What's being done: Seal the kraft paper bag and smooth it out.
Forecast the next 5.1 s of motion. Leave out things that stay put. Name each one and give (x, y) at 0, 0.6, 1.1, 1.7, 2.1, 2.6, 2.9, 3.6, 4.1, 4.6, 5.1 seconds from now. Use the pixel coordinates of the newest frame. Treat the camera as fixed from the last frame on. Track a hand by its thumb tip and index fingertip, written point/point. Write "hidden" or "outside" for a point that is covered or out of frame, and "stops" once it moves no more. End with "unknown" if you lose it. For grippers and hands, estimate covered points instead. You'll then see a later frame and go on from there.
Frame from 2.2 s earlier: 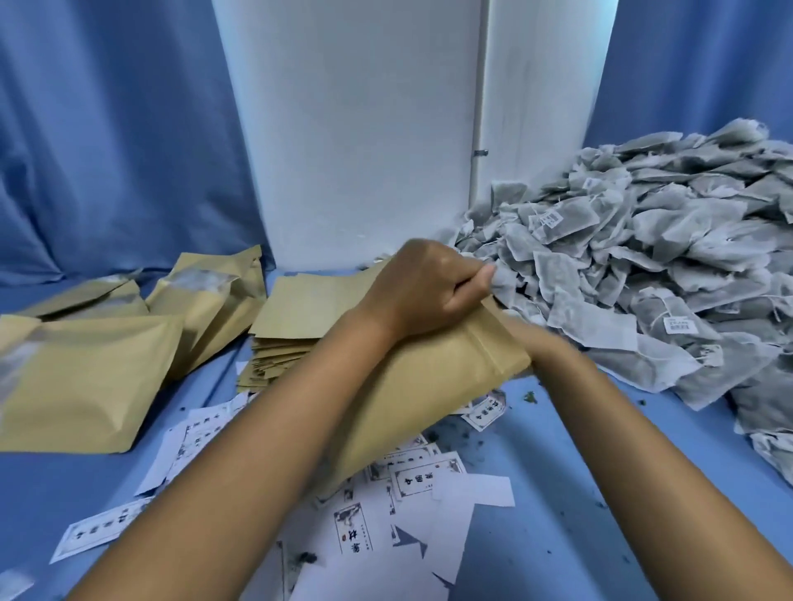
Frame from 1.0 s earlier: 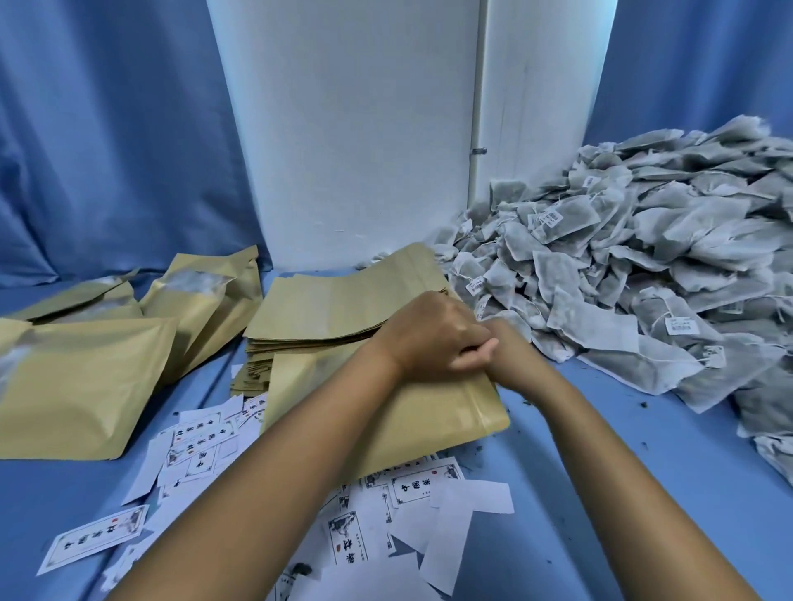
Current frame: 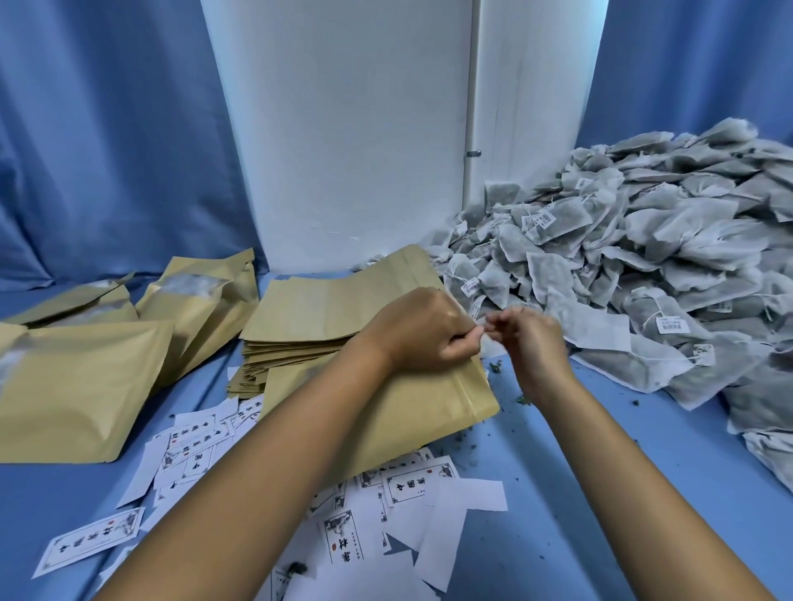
kraft paper bag with window: (380, 404) (362, 295) (387, 327) (388, 338) (386, 337) (378, 336) (373, 334) (371, 332) (373, 334) (380, 335) (380, 329)
left hand: (482, 319)/(445, 340) (469, 258)/(464, 209) (375, 376)/(386, 376) (385, 400)/(377, 385) (385, 406)/(372, 390) (381, 400)/(370, 386) (381, 397)/(368, 383) (381, 392)/(370, 378) (386, 391)/(373, 380) (393, 403)/(388, 399) (392, 405)/(391, 394)
right hand: (493, 325)/(488, 320) (461, 278)/(460, 263) (455, 333)/(455, 339) (465, 343)/(465, 344) (473, 343)/(471, 347) (448, 355)/(453, 362) (437, 359)/(449, 373) (417, 373)/(414, 377) (408, 378)/(406, 380) (402, 386)/(402, 381) (399, 400)/(398, 391)

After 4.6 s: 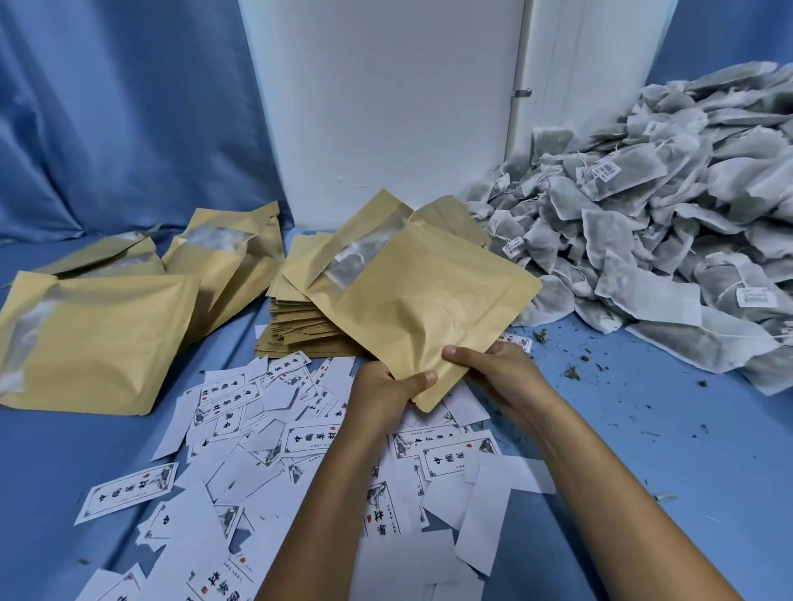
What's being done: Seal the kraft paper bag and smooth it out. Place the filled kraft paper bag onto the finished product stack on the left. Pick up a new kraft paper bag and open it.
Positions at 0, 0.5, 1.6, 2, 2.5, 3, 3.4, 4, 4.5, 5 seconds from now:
kraft paper bag with window: (415, 297) (415, 290) (441, 290) (436, 276) (267, 228) (118, 249) stops
kraft paper bag with window: (295, 266) (295, 266) (295, 266) (295, 266) (295, 266) (295, 266) (330, 241) (350, 381) (420, 455) (474, 442)
left hand: (431, 372)/(426, 367) (430, 374)/(428, 363) (432, 367)/(434, 353) (377, 330)/(378, 305) (163, 288)/(171, 266) (234, 269)/(215, 269) (292, 289)/(260, 284) (263, 372)/(257, 364) (555, 407)/(515, 386) (533, 372)/(513, 384)
right hand: (442, 354)/(441, 348) (437, 369)/(436, 359) (539, 314)/(541, 318) (517, 304)/(511, 289) (313, 264)/(314, 244) (373, 314)/(357, 289) (387, 318)/(365, 308) (465, 324)/(470, 316) (514, 354)/(507, 373) (522, 365)/(520, 365)

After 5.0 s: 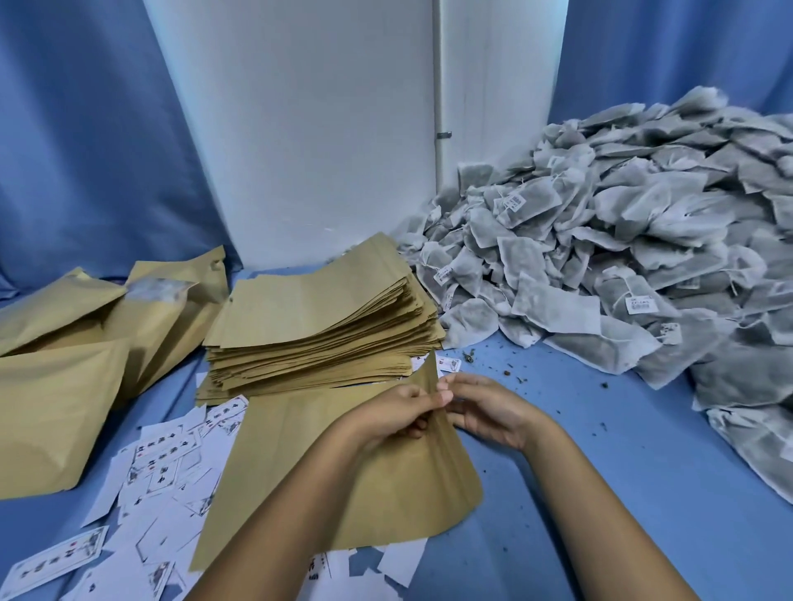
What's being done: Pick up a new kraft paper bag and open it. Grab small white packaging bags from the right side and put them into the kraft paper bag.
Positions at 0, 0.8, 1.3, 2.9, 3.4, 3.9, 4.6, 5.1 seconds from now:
kraft paper bag with window: (341, 468) (337, 468) (338, 449) (520, 370) (556, 335) (559, 341) (498, 395) (515, 387)
bunch of small white tea bags: (572, 318) (572, 318) (572, 318) (551, 312) (586, 302) (598, 332) hidden hidden
left hand: (451, 392)/(437, 405) (445, 405)/(436, 417) (428, 377)/(421, 399) (552, 317)/(512, 335) (566, 316)/(524, 335) (555, 305)/(517, 327) (543, 300)/(503, 328) (561, 305)/(519, 332)
right hand: (438, 388)/(437, 387) (436, 404)/(435, 401) (459, 397)/(453, 402) (547, 333)/(548, 304) (590, 301)/(602, 288) (599, 320)/(601, 300) (490, 366)/(481, 377) (531, 302)/(514, 296)

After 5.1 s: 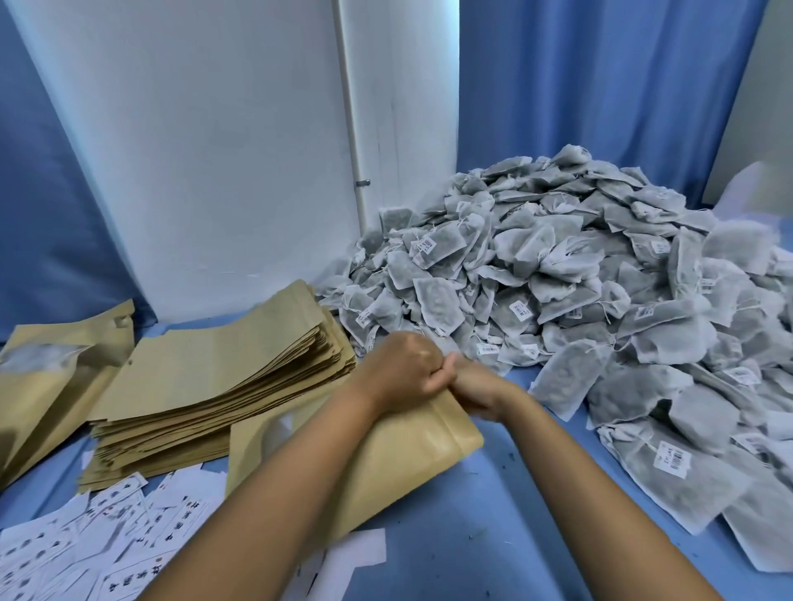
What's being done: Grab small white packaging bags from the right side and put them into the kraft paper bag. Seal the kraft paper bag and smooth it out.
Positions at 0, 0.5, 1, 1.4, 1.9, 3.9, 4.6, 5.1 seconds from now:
kraft paper bag with window: (347, 459) (366, 456) (362, 450) (354, 463) (345, 466) (165, 431) (131, 459) (140, 529)
bunch of small white tea bags: (570, 377) (538, 327) (521, 345) (516, 355) (502, 351) hidden hidden hidden
white printed label card: hidden hidden hidden hidden hidden (327, 437) (334, 434) (295, 405)
left hand: (450, 349)/(417, 377) (461, 347)/(429, 374) (452, 343)/(424, 372) (452, 349)/(422, 379) (448, 354)/(420, 381) (278, 387)/(237, 417) (277, 400)/(223, 431) (267, 400)/(246, 436)
right hand: (432, 345)/(415, 340) (511, 358)/(524, 338) (527, 356)/(523, 342) (492, 369)/(520, 349) (498, 357)/(511, 353) (329, 402)/(309, 400) (327, 447)/(332, 429) (288, 449)/(286, 459)

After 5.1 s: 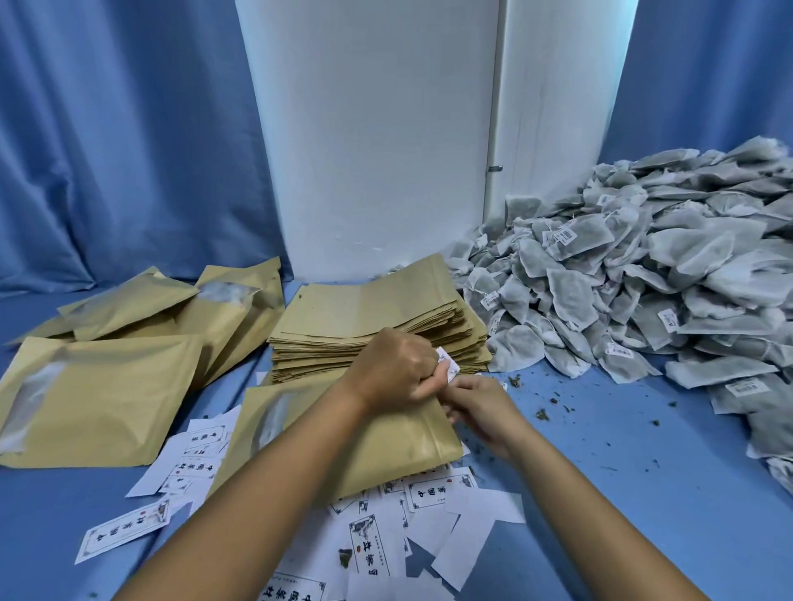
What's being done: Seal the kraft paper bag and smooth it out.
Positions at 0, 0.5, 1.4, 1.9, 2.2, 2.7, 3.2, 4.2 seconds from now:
kraft paper bag with window: (341, 434) (355, 428) (408, 327) (405, 326) (404, 327) (405, 326) (413, 328) (414, 330)
left hand: (444, 352)/(420, 380) (450, 346)/(428, 376) (386, 360)/(391, 372) (383, 400)/(386, 400) (380, 398)/(383, 398) (386, 399)/(392, 401) (391, 397)/(397, 397) (389, 402)/(399, 422)
right hand: (437, 402)/(436, 410) (449, 355)/(441, 370) (471, 330)/(461, 320) (475, 356)/(475, 362) (462, 363)/(466, 362) (445, 370)/(458, 382) (432, 376)/(438, 390) (414, 390)/(416, 393)

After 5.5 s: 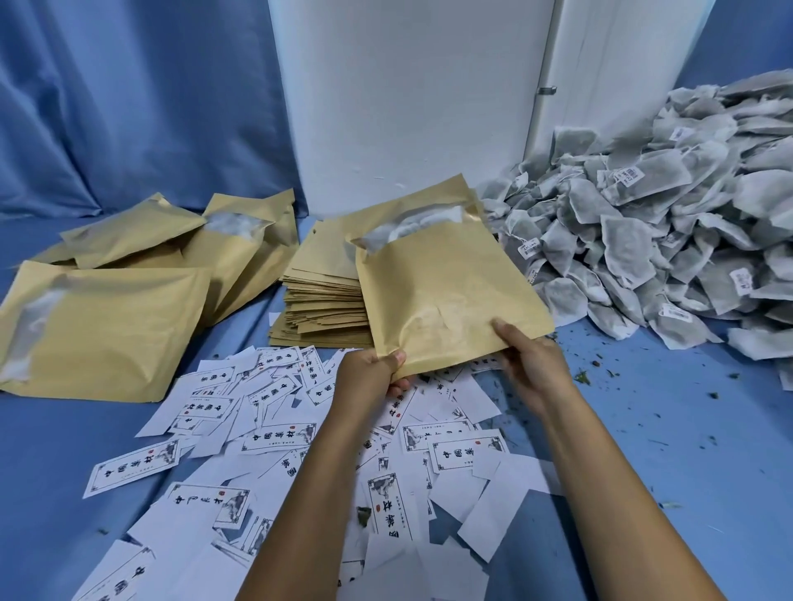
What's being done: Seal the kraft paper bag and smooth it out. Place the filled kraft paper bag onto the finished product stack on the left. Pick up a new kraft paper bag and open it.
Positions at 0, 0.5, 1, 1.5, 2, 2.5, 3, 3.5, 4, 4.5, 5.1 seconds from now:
kraft paper bag with window: (444, 279) (439, 275) (426, 277) (361, 241) (139, 248) stops
kraft paper bag with window: (325, 250) (325, 250) (325, 250) (325, 250) (325, 250) (391, 264) (397, 303) (413, 396) (424, 411) stops
left hand: (399, 354)/(404, 366) (376, 341)/(382, 353) (373, 346)/(370, 335) (273, 299)/(277, 279) (165, 264)/(154, 270) (282, 281)/(278, 291) (348, 292)/(344, 293) (579, 377)/(543, 379) (569, 377)/(541, 370) (567, 381)/(539, 368) (527, 373)/(535, 364)
right hand: (490, 327)/(492, 324) (510, 320)/(509, 317) (492, 332)/(491, 309) (410, 270)/(410, 218) (344, 293)/(344, 250) (398, 327)/(390, 333) (475, 306)/(502, 308) (544, 363)/(525, 369) (545, 362)/(517, 363) (551, 363)/(520, 363) (535, 380)/(528, 383)

